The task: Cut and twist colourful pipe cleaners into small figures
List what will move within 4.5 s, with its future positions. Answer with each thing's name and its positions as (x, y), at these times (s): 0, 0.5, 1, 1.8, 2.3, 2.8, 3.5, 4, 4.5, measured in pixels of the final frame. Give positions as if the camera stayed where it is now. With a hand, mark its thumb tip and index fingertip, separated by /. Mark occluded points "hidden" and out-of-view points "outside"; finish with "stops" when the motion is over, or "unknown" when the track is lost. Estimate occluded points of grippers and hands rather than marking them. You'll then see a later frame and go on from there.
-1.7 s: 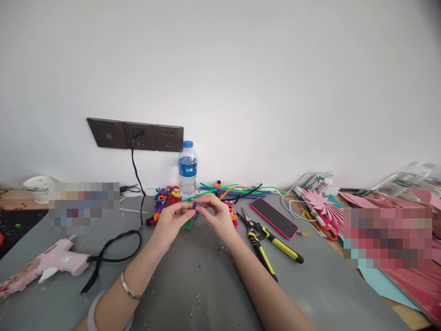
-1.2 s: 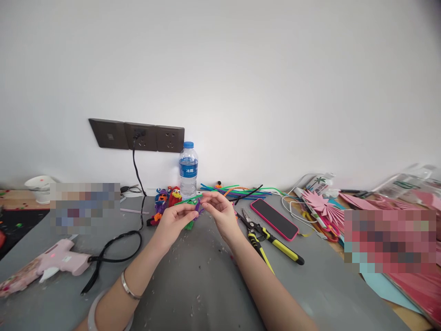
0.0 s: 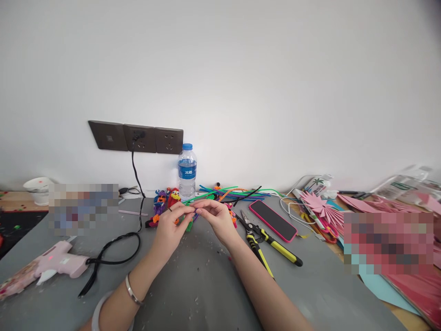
short folded purple pipe cleaner: (195, 211) (194, 211) (192, 209) (189, 205) (195, 217) (202, 225) (196, 223) hidden hidden
long purple pipe cleaner: hidden hidden hidden hidden (220, 206) (208, 202) (207, 204) (207, 205) (205, 207)
left hand: (194, 213)/(197, 214) (193, 212)/(187, 210) (193, 210)/(192, 213) (188, 202)/(188, 199) (197, 211)/(198, 213) (207, 222)/(205, 223) (202, 216)/(199, 216) (200, 216)/(196, 217) (200, 216)/(198, 220)
right hand: (198, 210)/(197, 208) (198, 208)/(197, 210) (205, 201)/(201, 199) (211, 200)/(201, 199) (222, 191)/(225, 188) (208, 199)/(209, 196) (203, 202)/(207, 208) (205, 201)/(207, 205) (205, 201)/(206, 203)

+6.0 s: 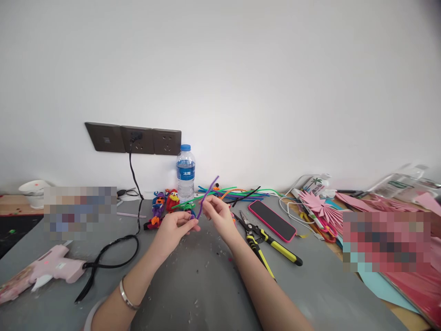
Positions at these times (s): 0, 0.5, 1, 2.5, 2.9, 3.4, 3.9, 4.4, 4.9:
long purple pipe cleaner: (205, 198) (204, 201) (204, 202) (207, 207) (209, 208) stops
left hand: (200, 219)/(197, 224) (194, 212)/(196, 209) (199, 215)/(198, 217) (196, 214)/(193, 212) (195, 213)/(193, 209) (194, 213)/(193, 213) (194, 215)/(193, 216) (194, 216)/(193, 217) (195, 219)/(194, 216)
right hand: (206, 199)/(205, 206) (202, 206)/(203, 209) (198, 209)/(201, 210) (201, 206)/(205, 207) (199, 207)/(205, 209) (200, 209)/(203, 210) (202, 213)/(200, 216) (202, 214)/(201, 217) (203, 219)/(201, 222)

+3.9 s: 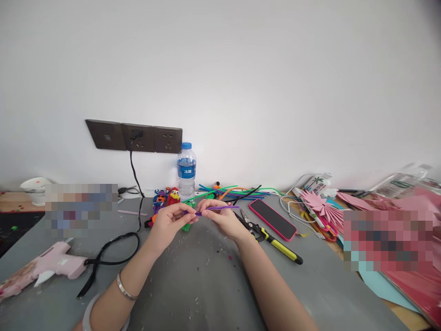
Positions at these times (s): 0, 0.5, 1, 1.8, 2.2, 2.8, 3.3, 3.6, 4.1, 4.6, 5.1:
long purple pipe cleaner: (214, 208) (212, 208) (212, 207) (206, 207) (206, 206) (206, 204) (207, 204) (204, 206) (196, 209) stops
left hand: (195, 213)/(194, 214) (195, 214)/(194, 216) (196, 218)/(195, 214) (196, 208)/(193, 217) (203, 223)/(196, 234) (198, 224)/(197, 234) (195, 221)/(193, 234) (193, 208)/(194, 213) (189, 203)/(188, 204) (190, 204)/(186, 204) (191, 205)/(189, 208)
right hand: (202, 211)/(201, 214) (203, 213)/(202, 215) (203, 217)/(202, 221) (197, 211)/(199, 210) (200, 214)/(200, 213) (199, 211)/(201, 205) (201, 209)/(200, 203) (199, 209)/(203, 208) (193, 211)/(195, 209) (194, 211)/(197, 213) (196, 210)/(199, 212)

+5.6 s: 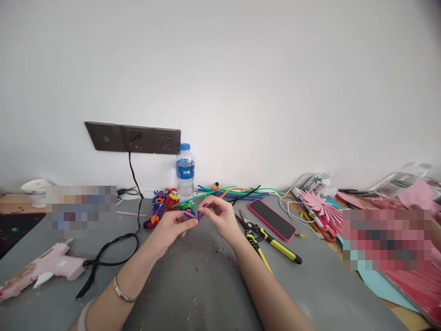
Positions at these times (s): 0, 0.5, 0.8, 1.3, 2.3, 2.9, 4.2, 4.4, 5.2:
long purple pipe cleaner: (198, 215) (192, 211) (191, 211) (198, 214) (192, 210) (196, 219) (192, 211) (192, 212) (190, 207)
left hand: (199, 219)/(196, 224) (193, 210)/(190, 216) (191, 208)/(190, 213) (200, 218)/(194, 224) (193, 211)/(190, 217) (201, 228)/(199, 231) (188, 213)/(188, 215) (187, 213)/(188, 216) (188, 214)/(186, 208)
right hand: (199, 208)/(201, 210) (203, 206)/(204, 207) (203, 205)/(204, 206) (202, 207)/(206, 208) (202, 207)/(203, 208) (195, 220)/(196, 215) (196, 209)/(200, 209) (197, 210)/(200, 209) (198, 205)/(203, 206)

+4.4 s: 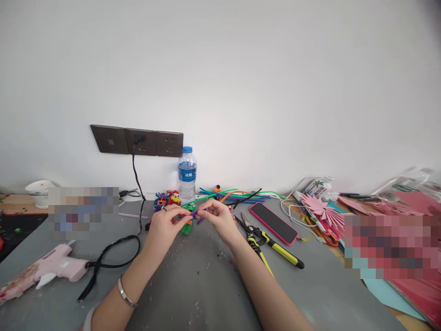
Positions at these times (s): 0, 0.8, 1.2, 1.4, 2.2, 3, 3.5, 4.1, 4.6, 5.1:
long purple pipe cleaner: (194, 214) (192, 209) (192, 209) (190, 211) (189, 212) (190, 209) (191, 211) (186, 208) stops
right hand: (199, 212)/(202, 212) (200, 207)/(205, 208) (197, 212)/(200, 218) (194, 216)/(193, 220) (193, 215)/(195, 220) (198, 214)/(199, 216) (195, 214)/(196, 215) (198, 207)/(200, 209) (191, 213)/(188, 209) (190, 215)/(191, 212)

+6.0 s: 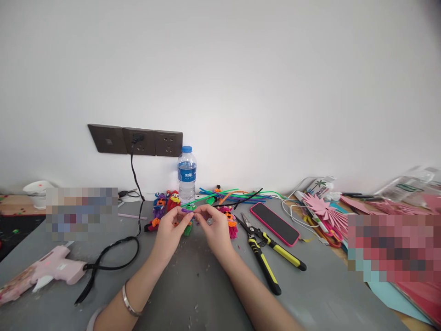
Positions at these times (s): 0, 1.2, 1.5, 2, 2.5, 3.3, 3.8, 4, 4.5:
short folded purple pipe cleaner: hidden hidden hidden (190, 209) (188, 213) (196, 248) (197, 256) (204, 249) (190, 213)
long purple pipe cleaner: (188, 211) (195, 213) (195, 212) (200, 220) (202, 207) (193, 215) (202, 209) (203, 207) (197, 212)
left hand: (193, 212)/(189, 219) (191, 216)/(191, 217) (189, 216)/(193, 214) (186, 212)/(191, 207) (192, 214)/(193, 209) (194, 214)/(195, 214) (190, 248)/(201, 256) (196, 244)/(200, 252) (195, 214)/(194, 215)
right hand: (196, 213)/(194, 214) (200, 211)/(202, 213) (201, 209)/(201, 212) (207, 220)/(200, 220) (202, 207)/(202, 204) (195, 214)/(196, 211) (202, 209)/(199, 201) (203, 207)/(202, 198) (199, 211)/(197, 204)

